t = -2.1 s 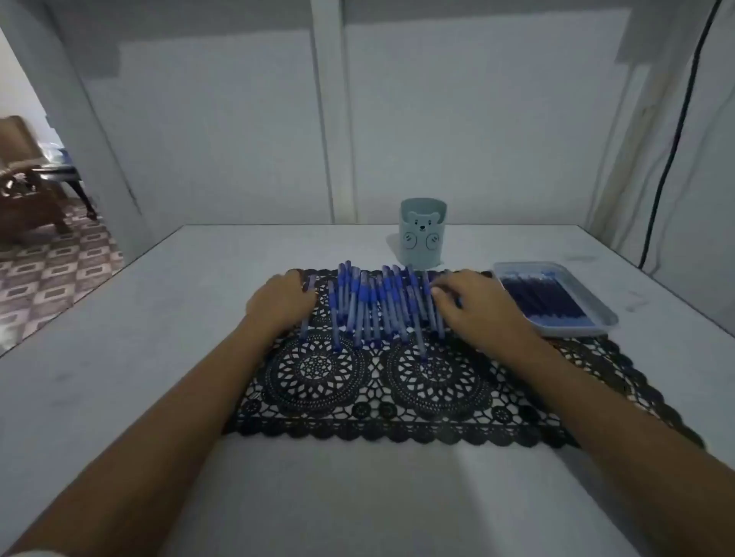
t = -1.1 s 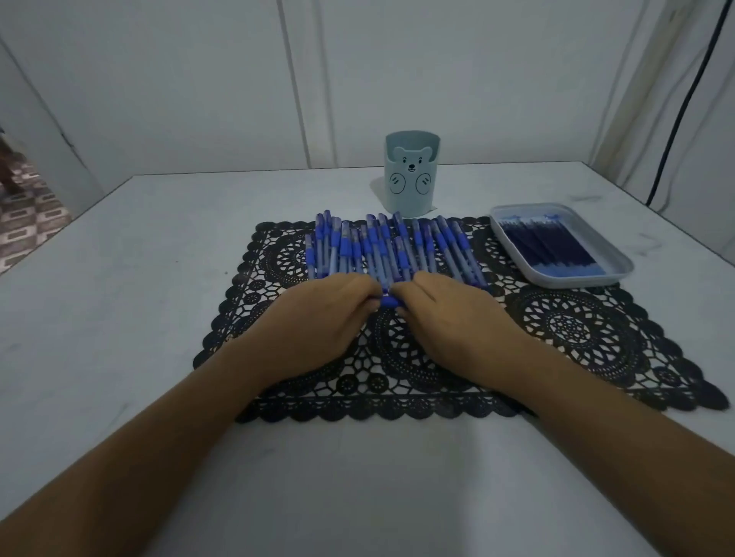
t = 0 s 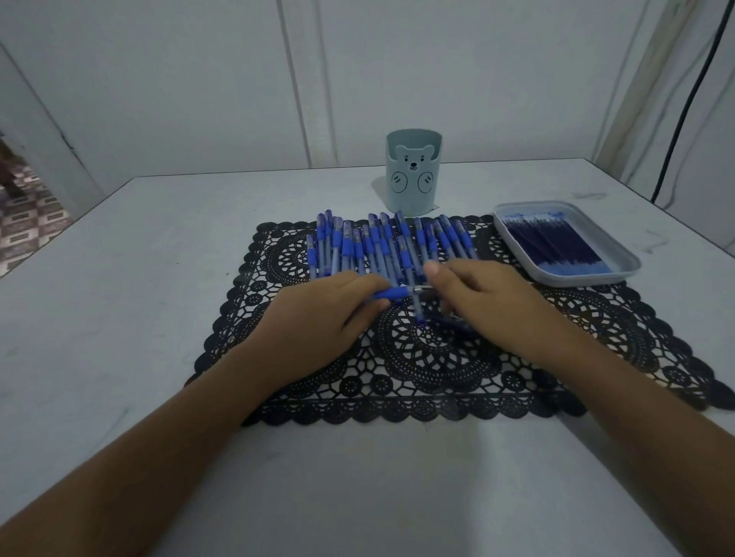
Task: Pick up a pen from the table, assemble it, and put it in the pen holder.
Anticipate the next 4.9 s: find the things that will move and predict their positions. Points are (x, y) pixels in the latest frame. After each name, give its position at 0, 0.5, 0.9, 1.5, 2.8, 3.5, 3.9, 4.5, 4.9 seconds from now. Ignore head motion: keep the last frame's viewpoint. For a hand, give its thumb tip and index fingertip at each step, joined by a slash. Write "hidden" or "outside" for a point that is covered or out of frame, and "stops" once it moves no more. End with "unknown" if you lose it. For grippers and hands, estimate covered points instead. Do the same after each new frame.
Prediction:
blue pen with rubber grip: (367, 300) (373, 301) (368, 303) (372, 307) (351, 296) (366, 308) (346, 289) (349, 296) (351, 298)
empty clear pen refill: hidden hidden hidden hidden (399, 284) (418, 295) (495, 220) (497, 240) (494, 245)
left hand: (389, 297)/(391, 294) (388, 291)/(394, 316) (385, 294)/(388, 300) (391, 301)/(396, 300) (367, 290)/(374, 301) (384, 302)/(392, 307) (361, 284)/(372, 283) (367, 291)/(376, 289) (369, 294)/(378, 291)
right hand: (423, 260)/(435, 302) (408, 288)/(414, 290) (410, 289)/(411, 293) (408, 306)/(405, 282) (422, 330)/(404, 327) (426, 290)/(423, 296) (559, 195)/(546, 201) (515, 249)/(516, 248) (506, 243)/(508, 246)

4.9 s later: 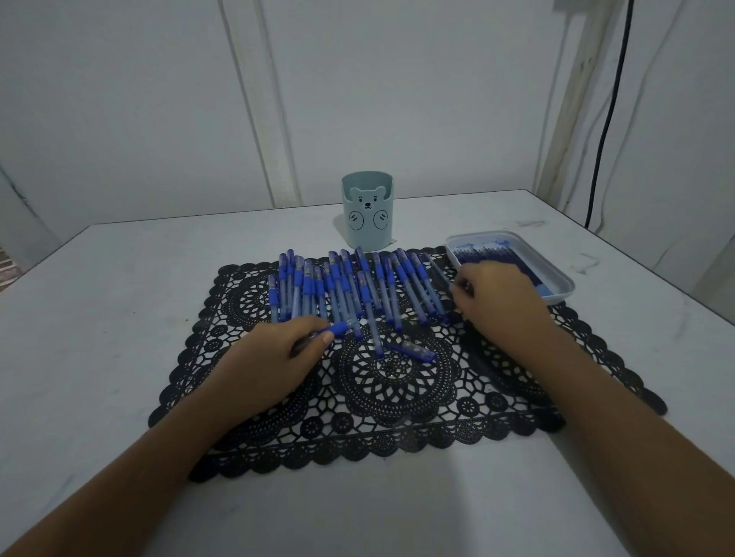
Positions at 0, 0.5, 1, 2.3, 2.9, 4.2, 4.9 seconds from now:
blue pen with rubber grip: (310, 338) (316, 338) (322, 334) (314, 322) (313, 322) (333, 342) (331, 346)
dark blue ink refill: hidden (501, 268) (436, 244) (388, 266) (377, 267) hidden hidden
left hand: (328, 333)/(337, 328) (333, 334)/(342, 332) (339, 329)/(347, 327) (335, 317)/(347, 313) (330, 312)/(345, 315) (353, 336)/(367, 330) (352, 340)/(365, 334)
right hand: (454, 275)/(457, 277) (500, 280)/(501, 283) (417, 267)/(406, 266) (379, 318)/(359, 310) (398, 275)/(426, 199) (372, 297)/(376, 328) (368, 320)/(378, 340)

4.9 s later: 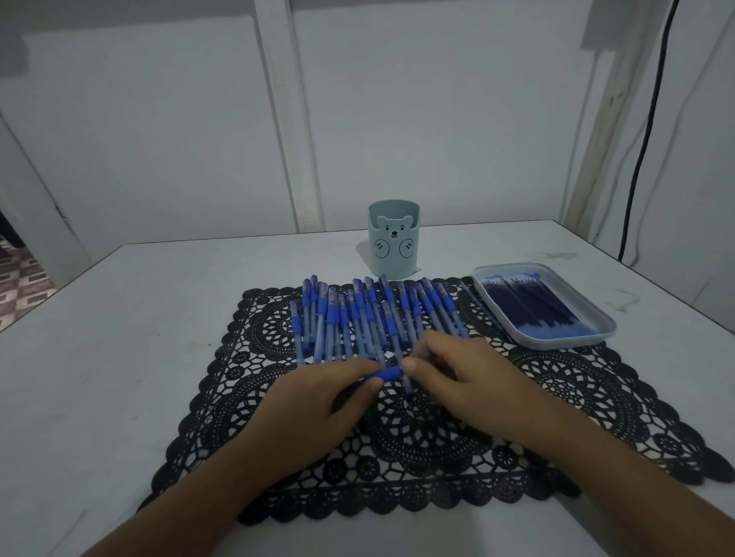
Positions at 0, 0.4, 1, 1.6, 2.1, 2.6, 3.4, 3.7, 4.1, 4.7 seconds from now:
blue pen with rubber grip: (358, 382) (361, 379) (350, 362) (354, 367) (356, 367) (377, 137) (394, 215) stops
blue pen cap: hidden hidden (426, 349) (418, 345) (402, 349) (366, 97) (398, 197) stops
silver pen tip: (409, 369) (405, 358) (399, 343) (402, 349) hidden hidden hidden hidden hidden hidden
blue pen with rubber grip: (297, 336) (297, 336) (297, 336) (297, 336) (297, 336) (297, 336) (297, 336) (291, 355) (273, 368) (365, 364)
blue pen cap: (295, 314) (295, 314) (295, 314) (295, 314) (295, 314) (295, 314) (295, 314) (293, 322) (293, 330) (405, 353)
left hand: (381, 378)/(393, 370) (383, 368)/(394, 354) (366, 359)/(375, 341) (371, 366)/(381, 348) (394, 364)/(391, 371) (371, 118)/(368, 119) (295, 316)/(284, 326) (302, 331)/(282, 345) (293, 336)/(276, 349) (378, 350)/(384, 341)
right hand: (398, 356)/(408, 378) (404, 350)/(429, 386) (421, 353)/(426, 350) (411, 346)/(399, 342) (397, 349)/(380, 329) (430, 342)/(423, 320) (428, 346)/(420, 322) (428, 346)/(420, 322) (428, 344)/(420, 320) (405, 360)/(403, 323)

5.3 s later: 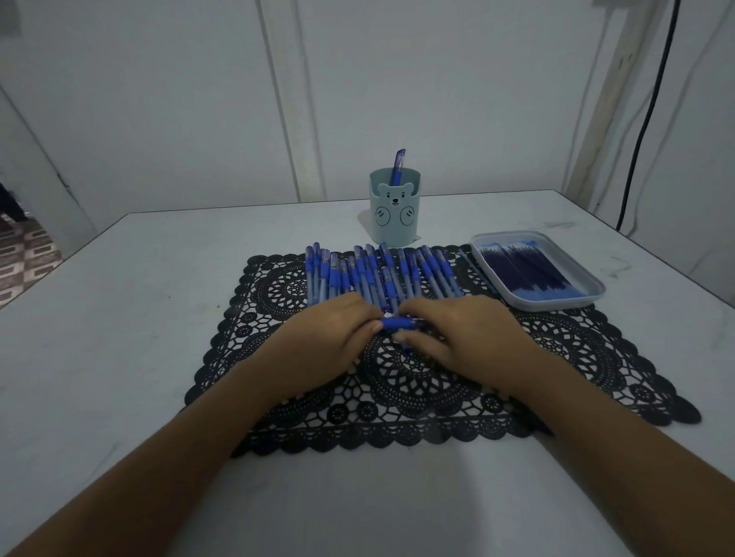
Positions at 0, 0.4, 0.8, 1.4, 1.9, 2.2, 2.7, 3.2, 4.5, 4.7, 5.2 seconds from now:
blue pen with rubber grip: (367, 326) (352, 310) (365, 321) (358, 319) (357, 324) (360, 326) (339, 314) (344, 317) (340, 310) stops
blue pen cap: (405, 324) (417, 330) (428, 335) (445, 343) stops
silver pen tip: hidden (401, 299) (403, 302) (407, 309) (407, 313) (411, 314) hidden hidden hidden hidden hidden
empty clear pen refill: hidden hidden hidden hidden hidden hidden (386, 298) (392, 303) (468, 276) stops
left hand: (384, 320)/(386, 321) (363, 307)/(368, 309) (391, 320)/(385, 319) (381, 314)/(383, 315) (380, 318)/(380, 317) (382, 320)/(381, 321) (356, 306)/(356, 319) (359, 309)/(361, 320) (354, 303)/(355, 312) stops
right hand: (392, 328)/(398, 318) (422, 308)/(415, 283) (403, 298)/(421, 334) (402, 301)/(407, 314) (403, 304)/(405, 308) (405, 310)/(406, 317) (415, 342)/(401, 335) (418, 320)/(403, 315) (489, 268)/(498, 268) (538, 263)/(542, 267) (525, 281)/(538, 293)

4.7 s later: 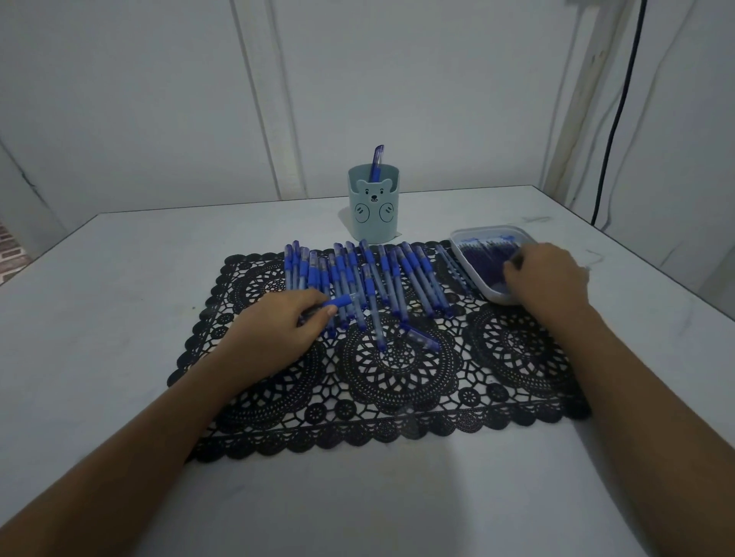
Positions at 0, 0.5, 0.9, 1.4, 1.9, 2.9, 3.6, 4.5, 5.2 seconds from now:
blue pen with rubber grip: (314, 309) (314, 311) (314, 311) (322, 310) (331, 309) (328, 309) (332, 313) (342, 324) (342, 324)
silver pen tip: hidden hidden hidden hidden hidden hidden (394, 288) (393, 311) (395, 312)
dark blue ink refill: hidden (502, 262) (506, 236) (436, 257) (416, 269) (375, 289) (380, 296) hidden hidden
left hand: (333, 302)/(336, 310) (332, 304)/(334, 311) (333, 305)/(337, 311) (342, 304)/(340, 318) (348, 308)/(354, 312) (346, 304)/(353, 311) (350, 309)/(354, 316) (366, 320)/(366, 320) (365, 320)/(367, 320)
right hand: (514, 257)/(518, 262) (502, 275)/(515, 287) (510, 237)/(513, 243) (418, 263)/(409, 266) (393, 285)/(385, 279) (383, 330)/(382, 324) (396, 288)/(386, 282) (387, 295)/(395, 321) (385, 309)/(391, 315)

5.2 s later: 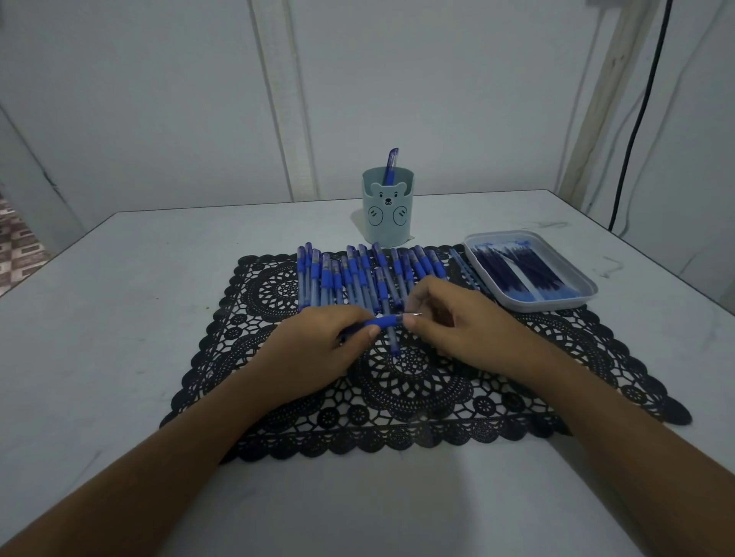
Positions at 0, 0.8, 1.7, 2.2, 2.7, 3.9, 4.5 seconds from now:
blue pen with rubber grip: (357, 328) (347, 319) (348, 321) (360, 330) (353, 224) (396, 178) (396, 178)
blue pen cap: hidden hidden (423, 299) (407, 317) (377, 182) (400, 161) (400, 161)
silver pen tip: (410, 317) (399, 305) (398, 308) hidden hidden hidden hidden
blue pen with rubber grip: (301, 278) (301, 278) (301, 278) (301, 278) (301, 278) (301, 278) (283, 277)
left hand: (380, 325)/(381, 325) (370, 315)/(376, 310) (373, 319)/(381, 311) (380, 327)/(382, 339) (366, 222)/(369, 219) (304, 271)/(300, 272) (291, 278)/(288, 275)
right hand: (400, 314)/(406, 321) (417, 322)/(441, 320) (407, 303)/(402, 300) (395, 321)/(384, 314) (421, 285)/(421, 265) (412, 301)/(405, 274) (413, 301)/(406, 275)

